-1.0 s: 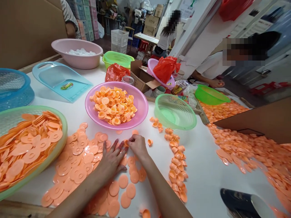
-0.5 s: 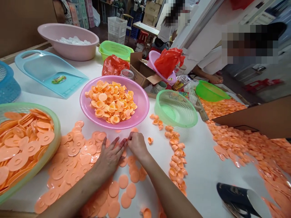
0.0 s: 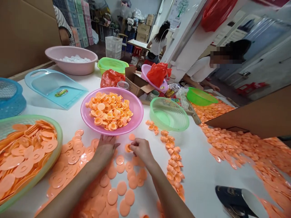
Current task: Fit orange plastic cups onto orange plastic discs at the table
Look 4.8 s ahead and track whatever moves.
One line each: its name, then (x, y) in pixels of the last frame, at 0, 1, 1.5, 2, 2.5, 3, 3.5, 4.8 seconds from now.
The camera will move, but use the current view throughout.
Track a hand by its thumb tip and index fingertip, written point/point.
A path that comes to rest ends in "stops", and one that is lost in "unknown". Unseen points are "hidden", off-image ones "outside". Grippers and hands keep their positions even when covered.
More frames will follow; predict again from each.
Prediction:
orange plastic cup: (129, 148) (125, 148) (124, 147) (126, 151) (118, 139) hidden hidden hidden
orange plastic cup: hidden hidden hidden hidden hidden (148, 135) (122, 151) (123, 144)
left hand: (119, 144)/(120, 138) (123, 163)/(128, 151) (115, 158)/(127, 148) (114, 151)/(119, 145) (121, 139)/(117, 133) (117, 160)/(121, 160) (120, 152)/(121, 150) (122, 141)/(123, 142)
right hand: (131, 144)/(130, 146) (127, 146)/(127, 147) (128, 146)/(126, 148) (126, 148)/(127, 149) (137, 139)/(135, 139) (149, 135)/(147, 136) (126, 150)/(125, 151) (126, 142)/(125, 144)

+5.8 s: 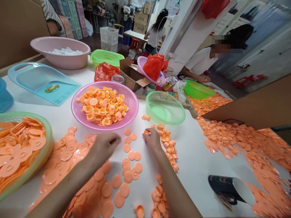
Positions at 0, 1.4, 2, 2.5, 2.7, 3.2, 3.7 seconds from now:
orange plastic cup: (146, 133) (119, 156) hidden hidden hidden hidden hidden
orange plastic cup: hidden hidden (150, 133) (140, 171) (142, 166) (136, 173) (137, 173)
left hand: (117, 138)/(119, 139) (119, 157)/(118, 162) (115, 130)/(115, 127) (124, 168)/(128, 166) (127, 171)/(128, 172) (129, 174)/(129, 177) (133, 174)/(132, 173)
right hand: (144, 133)/(144, 130) (123, 156)/(121, 160) (150, 134)/(148, 131) (142, 175)/(140, 178) (144, 170)/(141, 171) (140, 175)/(135, 177) (143, 176)/(136, 175)

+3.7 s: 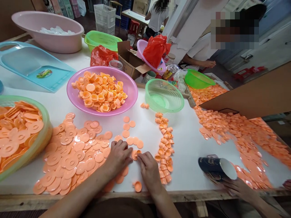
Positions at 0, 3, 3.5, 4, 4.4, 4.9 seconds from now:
orange plastic cup: (136, 154) (140, 132) (144, 134) (135, 137) (131, 131) (120, 129)
right hand: (141, 157)/(135, 156) (141, 134)/(140, 134) (145, 136)/(142, 135) (137, 139)/(133, 139) (135, 133)/(132, 132) (121, 128)/(121, 130)

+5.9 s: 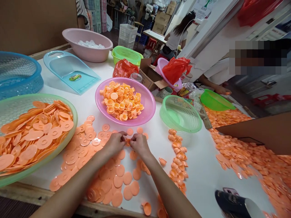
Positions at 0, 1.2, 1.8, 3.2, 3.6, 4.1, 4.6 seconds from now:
orange plastic cup: (162, 162) (165, 162) (142, 150) (138, 122) hidden hidden hidden
orange plastic cup: hidden hidden hidden hidden (169, 180) (143, 152) (131, 148)
left hand: (126, 141)/(129, 138) (133, 145)/(135, 148) (129, 145)/(130, 144) (134, 123)/(135, 122) (145, 167)/(147, 167) (131, 151)/(130, 157) (128, 149)/(129, 153)
right hand: (133, 142)/(131, 143) (166, 155)/(167, 161) (144, 149)/(145, 150) (173, 162)/(168, 160) (174, 178)/(168, 175) (145, 151)/(144, 153) (136, 147)/(133, 148)

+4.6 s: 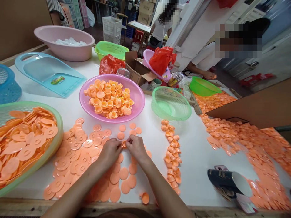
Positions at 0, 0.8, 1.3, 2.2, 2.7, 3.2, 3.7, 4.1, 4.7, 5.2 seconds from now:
orange plastic cup: (124, 144) (120, 135) hidden hidden hidden hidden hidden hidden hidden hidden
orange plastic cup: hidden hidden (167, 133) (147, 132) (147, 135) (124, 145) (124, 143) (126, 145) hidden hidden
small orange plastic disc: hidden hidden hidden hidden hidden hidden hidden hidden (120, 140) (124, 145)
left hand: (120, 146)/(122, 149) (116, 130)/(120, 131) (104, 137)/(105, 129) (122, 148)/(125, 145) (120, 154)/(124, 152) (120, 155)/(125, 151) (123, 143)/(123, 146) (123, 140)/(123, 143) (118, 143)/(119, 147) (122, 145)/(122, 148)
right hand: (129, 143)/(126, 144) (133, 143)/(131, 142) (168, 134)/(168, 130) (149, 130)/(147, 132) (151, 134)/(148, 136) (129, 143)/(127, 146) (128, 142)/(127, 146) (146, 131)/(143, 130) unknown

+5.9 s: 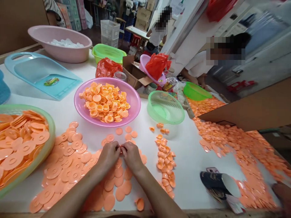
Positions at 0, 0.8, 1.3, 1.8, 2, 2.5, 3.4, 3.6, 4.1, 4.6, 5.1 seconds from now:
orange plastic cup: (152, 129) (136, 135) (119, 143) (119, 140) (122, 141) hidden hidden hidden hidden hidden hidden
orange plastic cup: hidden hidden hidden hidden hidden (160, 139) (117, 140) (118, 139) (119, 143) hidden hidden
orange plastic cup: hidden hidden hidden hidden hidden hidden (158, 144) (158, 144) (158, 144) (159, 144) (152, 149)
left hand: (119, 149)/(118, 154) (114, 143)/(116, 143) (118, 143)/(119, 145) (119, 141)/(122, 141) (119, 142)/(122, 143) (109, 125)/(111, 127) (115, 141)/(117, 141) (116, 140)/(116, 144) (118, 141)/(118, 144) (118, 141)/(120, 141) (119, 151)/(121, 149)
right hand: (126, 145)/(123, 148) (140, 134)/(139, 135) (124, 141)/(122, 143) (123, 140)/(121, 143) (124, 141)/(121, 143) (163, 136)/(161, 136) (121, 141)/(120, 141) (121, 140)/(120, 142) (124, 140)/(121, 141) (162, 140)/(159, 142) (156, 145)/(153, 148)

